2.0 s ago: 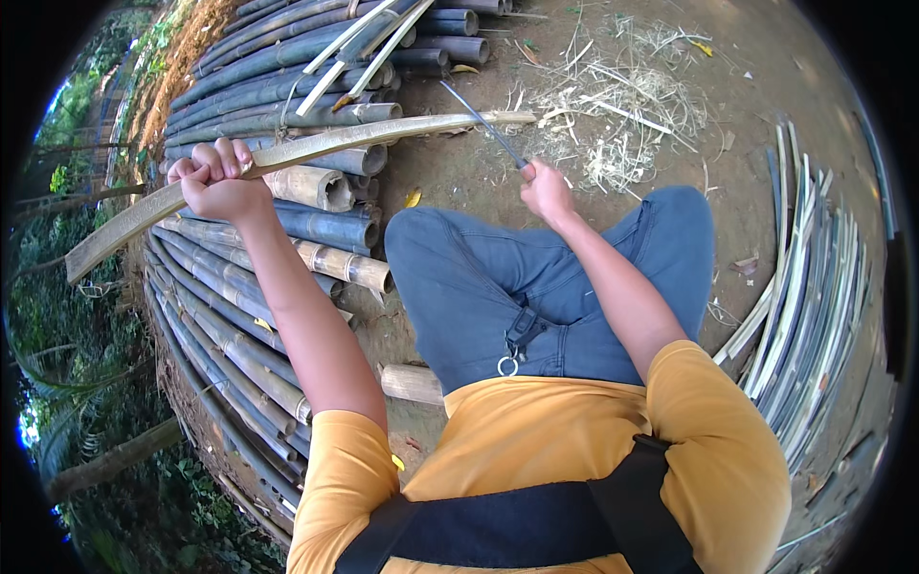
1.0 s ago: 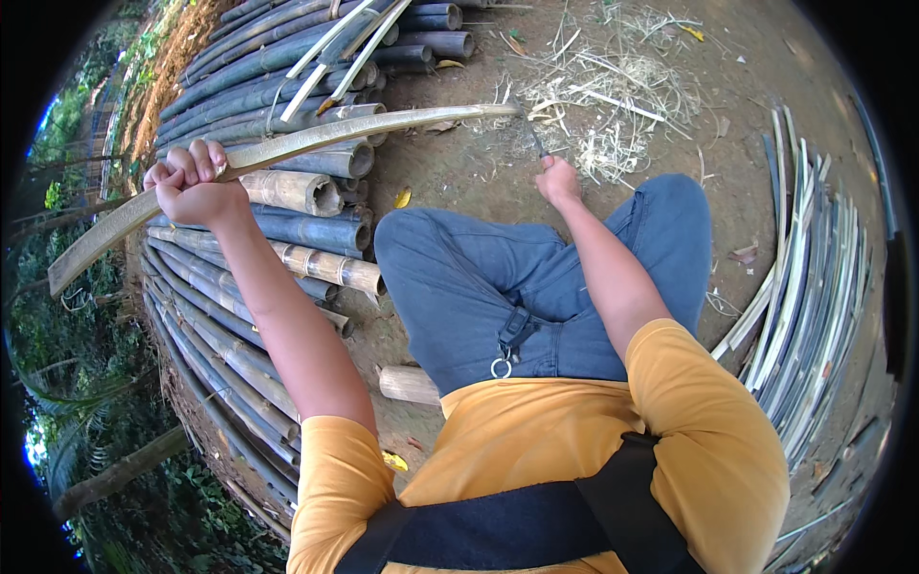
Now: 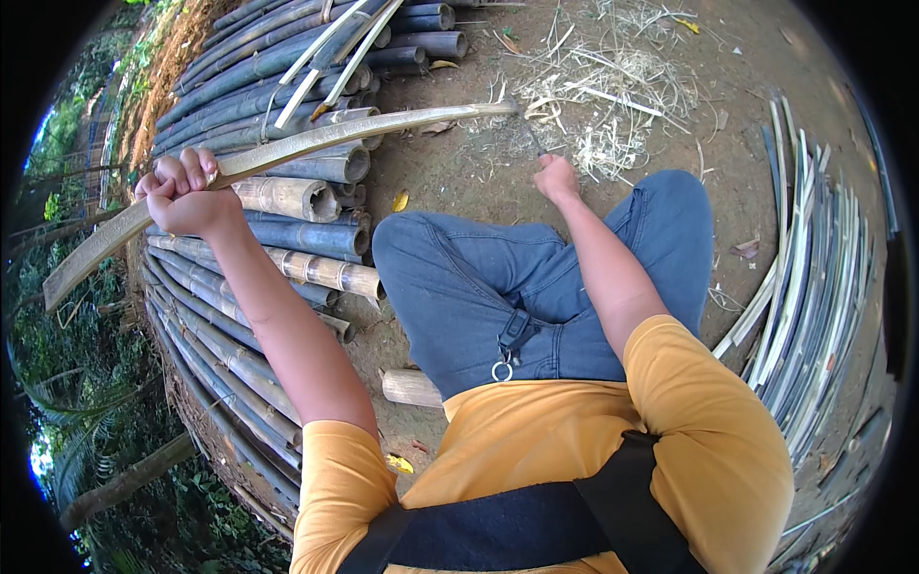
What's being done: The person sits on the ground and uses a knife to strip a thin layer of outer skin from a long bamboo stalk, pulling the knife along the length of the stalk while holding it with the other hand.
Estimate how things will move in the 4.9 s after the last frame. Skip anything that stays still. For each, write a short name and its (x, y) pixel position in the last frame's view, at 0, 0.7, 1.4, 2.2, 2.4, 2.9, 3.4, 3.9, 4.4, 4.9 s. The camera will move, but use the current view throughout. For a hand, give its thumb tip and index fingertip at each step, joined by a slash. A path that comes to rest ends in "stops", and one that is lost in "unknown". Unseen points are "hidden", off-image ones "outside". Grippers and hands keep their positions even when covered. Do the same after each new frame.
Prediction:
long split bamboo strip: (276, 151) (278, 157) (275, 154) (320, 88) (346, 72) (363, 107) (232, 186) (301, 188) (280, 171) (267, 189)
long knife with reddish handle: (533, 135) (503, 127) (519, 130) (576, 114) (565, 116) (510, 124) (526, 148) (488, 137) (494, 128) (479, 131)
left hand: (169, 180)/(161, 189) (171, 188)/(163, 196) (172, 183)/(164, 191) (161, 65)/(171, 71) (192, 4)/(192, 8) outside/(224, 2) (255, 137)/(230, 149) (230, 165)/(206, 173) (196, 165)/(182, 172) (187, 194)/(180, 205)
right hand: (540, 159)/(544, 163) (522, 163)/(525, 166) (532, 158)/(534, 162) (577, 149)/(583, 147) (572, 157)/(576, 153) (530, 187)/(540, 180) (536, 204)/(549, 197) (515, 202)/(526, 197) (511, 189)/(522, 184) (506, 184)/(512, 179)

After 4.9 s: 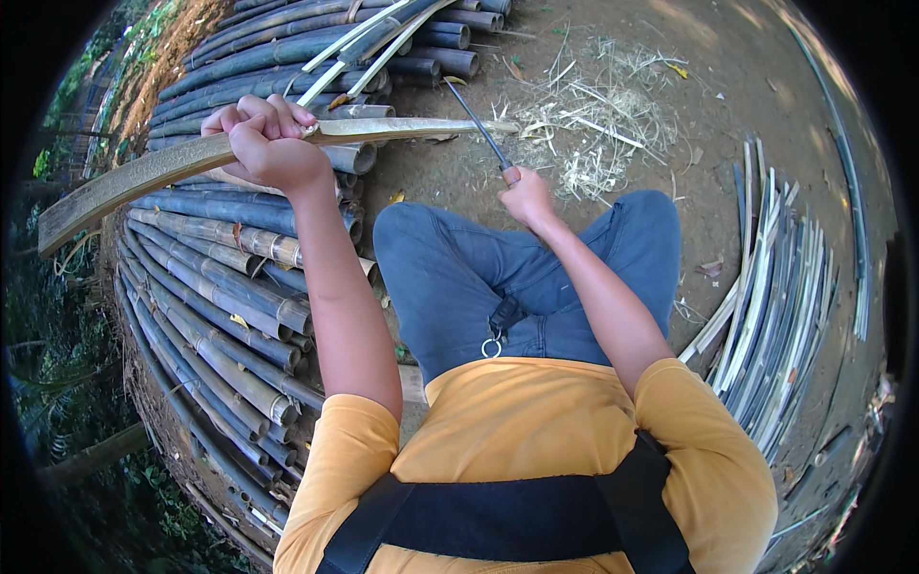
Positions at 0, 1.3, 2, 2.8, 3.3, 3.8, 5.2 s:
long split bamboo strip: (330, 132) (310, 137) (305, 127) (304, 131) (298, 149) (299, 162) (312, 146)
long knife with reddish handle: (488, 139) (504, 143) (478, 142) (512, 139) (465, 137) (456, 146) (514, 145)
left hand: (254, 115)/(241, 123) (223, 134)/(216, 142) (215, 124)/(214, 129) (224, 128)/(218, 134) (228, 150)/(216, 160) (230, 166)/(224, 175) (234, 151)/(221, 157)
right hand: (505, 189)/(510, 186) (520, 177)/(524, 177) (492, 194)/(496, 187) (516, 184)/(522, 180) (497, 167)/(497, 173) (489, 172)/(495, 176) (533, 170)/(536, 174)

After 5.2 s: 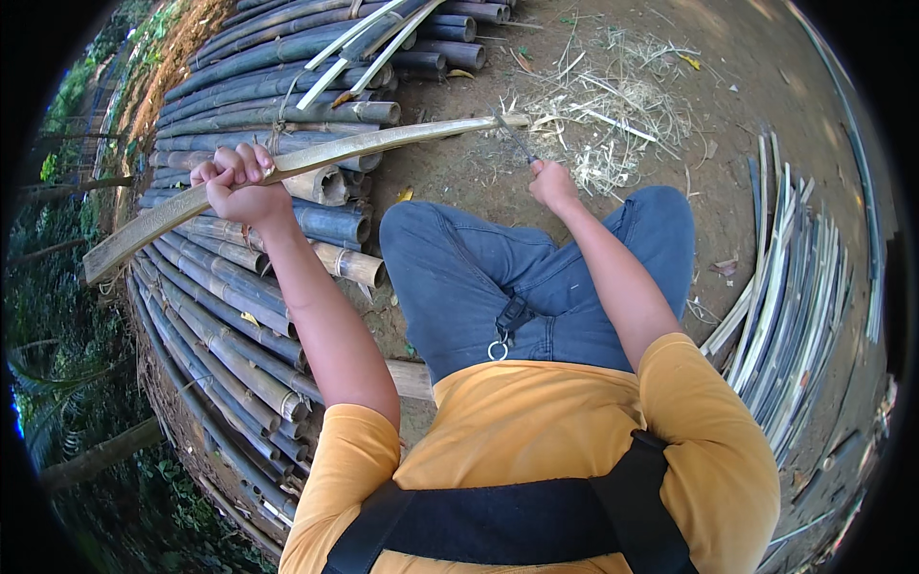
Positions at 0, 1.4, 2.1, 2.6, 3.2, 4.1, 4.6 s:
long split bamboo strip: (306, 158) (325, 156) (311, 156) (306, 163) (311, 163) (322, 154) (319, 157)
long knife with reddish handle: (517, 142) (480, 147) (528, 140) (518, 132) (491, 140) (504, 137) (497, 140)
left hand: (228, 168)/(216, 175) (212, 183)/(208, 191) (216, 177)/(211, 182) (218, 180)/(212, 185) (226, 180)/(218, 190) (220, 174)/(210, 180) (217, 180)/(211, 187)
right hand: (538, 167)/(541, 170) (513, 176)/(516, 175) (541, 168)/(543, 171) (535, 166)/(537, 167) (523, 173)/(527, 173) (524, 170)/(526, 170) (520, 177)/(523, 178)

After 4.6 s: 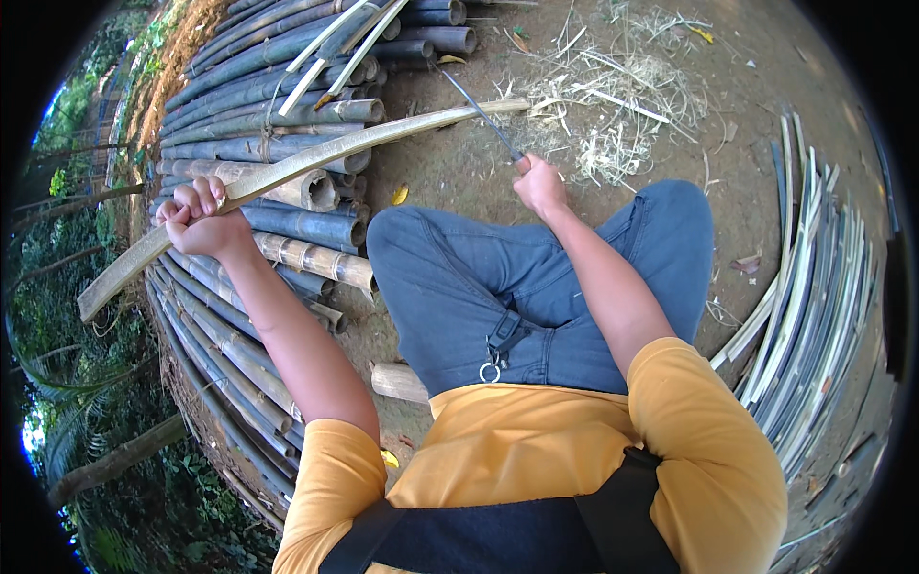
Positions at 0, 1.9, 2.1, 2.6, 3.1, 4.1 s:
long split bamboo strip: (287, 168) (279, 169) (279, 171) (281, 167) (277, 164) (262, 151)
long knife with reddish handle: (494, 126) (483, 129) (478, 130) (489, 126) (491, 125) (542, 134)
left hand: (185, 206)/(181, 214) (187, 201)/(178, 208) (187, 202)/(179, 210) (188, 202)/(180, 210) (185, 196)/(179, 204) (180, 174)/(171, 184)
right hand: (522, 166)/(525, 167) (517, 169)/(521, 165) (515, 171)/(518, 168) (524, 162)/(528, 162) (524, 162)/(529, 163) (553, 165)/(559, 171)

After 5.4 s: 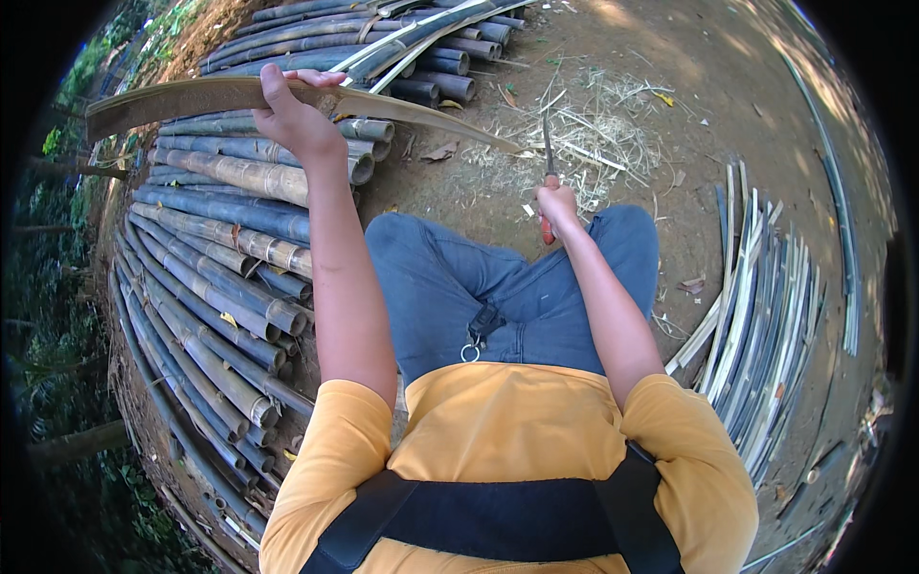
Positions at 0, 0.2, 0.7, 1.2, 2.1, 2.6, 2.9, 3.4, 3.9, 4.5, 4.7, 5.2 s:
long split bamboo strip: (345, 100) (354, 111) (349, 120) (356, 117) (317, 138) (315, 139) (317, 139) (329, 148) (320, 154) (308, 159) (309, 161) (306, 149)
long knife with reddish handle: (549, 158) (539, 160) (499, 159) (488, 159) (455, 154) (478, 150) (496, 157) (519, 174) (465, 161) (436, 163) (463, 156) (449, 163)
left hand: (265, 69)/(294, 75) (283, 79)/(298, 92) (285, 98)/(296, 112) (289, 91)/(305, 107) (226, 120)/(239, 136) (226, 122)/(251, 133) (227, 122)/(258, 137) (231, 149)/(256, 159) (226, 160)/(246, 170) (219, 158)/(238, 165) (218, 159)/(242, 167) (222, 135)/(239, 148)
right hand: (537, 192)/(541, 197) (535, 195)/(538, 200) (510, 213)/(519, 211) (502, 221)/(510, 217) (481, 195)/(482, 195) (504, 184)/(506, 190) (512, 191)/(516, 197) (523, 197)/(524, 205) (487, 212)/(488, 205) (463, 205)/(465, 205) (483, 198)/(487, 199) (470, 208)/(474, 211)

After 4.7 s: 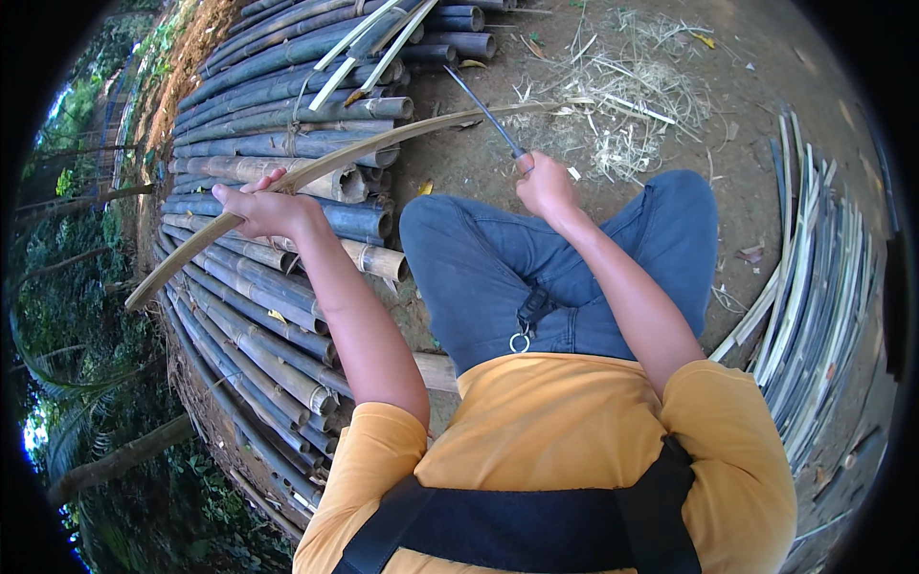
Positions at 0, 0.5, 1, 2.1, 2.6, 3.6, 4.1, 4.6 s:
long split bamboo strip: (319, 166) (310, 157) (313, 155) (308, 134) (292, 132) (437, 161) (420, 165) (418, 169)
long knife with reddish handle: (495, 125) (480, 135) (505, 118) (591, 111) (612, 120) (595, 118) (510, 164) (531, 153)
left hand: (217, 191)/(246, 191) (211, 172)/(237, 172) (223, 164)/(237, 164) (216, 142)/(250, 137) (154, 150)/(169, 141) (306, 197)/(340, 202) (304, 193)/(334, 207) (305, 198)/(334, 214)
right hand: (523, 171)/(529, 170) (511, 184)/(515, 186) (535, 168)/(539, 166) (592, 152)/(597, 152) (601, 161)/(608, 158) (599, 179)/(609, 181) (569, 219)/(573, 214) (577, 195)/(581, 191)

